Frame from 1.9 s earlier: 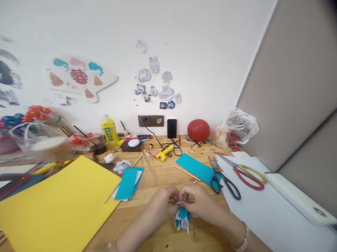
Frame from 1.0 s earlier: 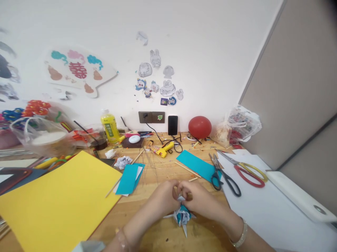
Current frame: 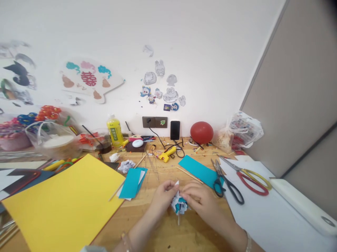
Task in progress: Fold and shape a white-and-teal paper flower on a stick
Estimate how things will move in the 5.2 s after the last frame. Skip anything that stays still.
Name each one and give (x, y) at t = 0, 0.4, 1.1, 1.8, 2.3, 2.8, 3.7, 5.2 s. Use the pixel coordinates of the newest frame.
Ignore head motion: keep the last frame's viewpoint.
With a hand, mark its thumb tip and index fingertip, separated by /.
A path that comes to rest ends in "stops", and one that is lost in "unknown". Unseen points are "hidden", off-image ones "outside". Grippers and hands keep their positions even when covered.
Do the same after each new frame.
white-and-teal paper flower: (180, 203) (180, 202) (176, 201) (177, 199) (175, 199) (180, 193) (184, 205) (181, 197)
left hand: (183, 183)/(178, 192) (182, 183)/(178, 191) (180, 180)/(177, 189) (178, 180)/(175, 190) (176, 179)/(174, 188) (177, 180)/(175, 180) (183, 191)/(185, 192) (180, 187)/(182, 186)
right hand: (180, 195)/(179, 203) (184, 194)/(181, 203) (181, 199)/(175, 194) (185, 194)/(176, 190) (184, 198)/(176, 187) (187, 183)/(185, 184) (183, 190)/(185, 190) (183, 190)/(179, 188)

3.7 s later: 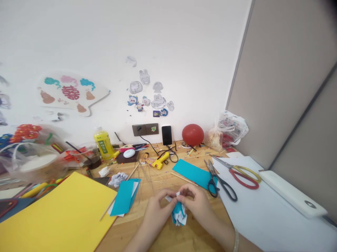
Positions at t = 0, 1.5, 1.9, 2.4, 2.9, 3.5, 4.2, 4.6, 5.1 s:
white-and-teal paper flower: (179, 212) (176, 205) (175, 204) (181, 223) (183, 226) (181, 216) (184, 227) (183, 226) (184, 231)
left hand: (177, 197)/(179, 199) (174, 194)/(176, 192) (173, 195)/(173, 195) (180, 209)/(177, 209) (180, 214)/(178, 213) (178, 206)/(178, 212) (179, 215)/(179, 216) (178, 215)/(179, 215) (179, 217)/(180, 219)
right hand: (178, 197)/(179, 196) (178, 197)/(172, 195) (178, 197)/(177, 198) (177, 212)/(181, 209) (181, 211)/(180, 209) (180, 204)/(180, 206) (181, 218)/(182, 210) (181, 215)/(181, 210) (181, 216)/(182, 215)

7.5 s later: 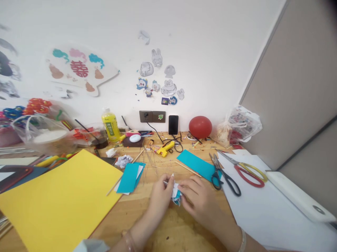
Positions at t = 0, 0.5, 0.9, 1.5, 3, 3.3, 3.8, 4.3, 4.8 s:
white-and-teal paper flower: (176, 194) (178, 194) (178, 193) (179, 192) (176, 195) (176, 196) (173, 188) (174, 190) (175, 190)
right hand: (185, 193)/(176, 190) (185, 190)/(178, 195) (186, 194)/(175, 185) (188, 192)/(177, 185) (184, 198)/(172, 189) (181, 198)/(171, 189) (175, 199)/(179, 171) (176, 195)/(177, 182) (183, 187)/(179, 192)

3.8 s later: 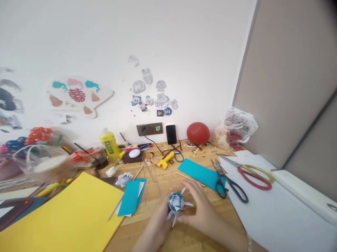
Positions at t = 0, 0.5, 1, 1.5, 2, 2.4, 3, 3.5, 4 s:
white-and-teal paper flower: (176, 203) (178, 205) (179, 205) (177, 205) (180, 206) (179, 205) (180, 209) (178, 210) (179, 211)
left hand: (177, 193)/(177, 198) (175, 189)/(177, 199) (174, 188)/(175, 201) (173, 189)/(175, 203) (176, 192)/(177, 204) (176, 191)/(177, 203) (179, 191)/(180, 204) (183, 201)/(182, 206) (184, 203)/(185, 206)
right hand: (180, 215)/(181, 184) (180, 211)/(179, 196) (186, 201)/(182, 207) (186, 206)/(183, 209) (185, 201)/(184, 208) (187, 202)/(185, 206) (186, 201)/(183, 206) (185, 213)/(182, 208) (187, 214)/(184, 213)

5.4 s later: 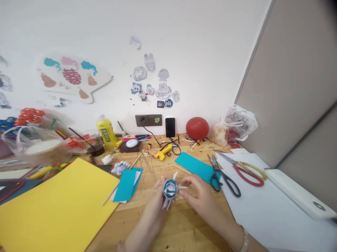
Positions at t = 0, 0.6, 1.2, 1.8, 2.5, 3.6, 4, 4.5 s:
white-and-teal paper flower: (170, 190) (176, 192) (171, 189) (174, 192) (176, 189) (180, 189) (180, 188) (182, 191)
left hand: (171, 180)/(170, 185) (175, 183)/(176, 186) (174, 186)/(170, 180) (167, 175)/(173, 182) (178, 194)/(174, 174) (178, 198)/(178, 182) (171, 185)/(173, 177) (176, 189)/(181, 185)
right hand: (180, 191)/(179, 186) (184, 183)/(182, 181) (182, 193)/(177, 189) (183, 190)/(177, 188) (185, 185)/(180, 187) (187, 183)/(185, 182) (187, 179)/(187, 180) (188, 184)/(183, 187)

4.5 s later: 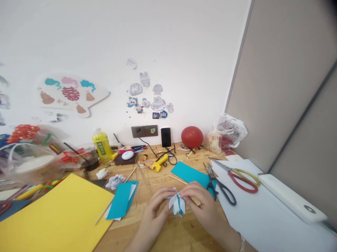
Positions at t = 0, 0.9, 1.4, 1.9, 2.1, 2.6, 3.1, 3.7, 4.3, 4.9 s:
white-and-teal paper flower: (177, 204) (180, 197) (179, 205) (178, 210) (178, 209) (175, 203) (175, 206) (178, 207) (175, 210) (175, 209)
left hand: (172, 202)/(177, 197) (171, 193)/(174, 195) (174, 198)/(177, 198) (177, 205)/(181, 202) (176, 204)/(180, 201) (172, 200)/(176, 195) (174, 205)/(177, 193) (171, 202)/(173, 194) (175, 202)/(177, 196) (168, 203)/(173, 198)
right hand: (184, 195)/(179, 199) (181, 195)/(181, 190) (185, 191)/(181, 191) (179, 204)/(175, 202) (179, 206)/(175, 201) (180, 202)/(179, 197) (179, 197)/(179, 199) (181, 200)/(183, 196) (178, 203)/(175, 199) (177, 203)/(173, 200)

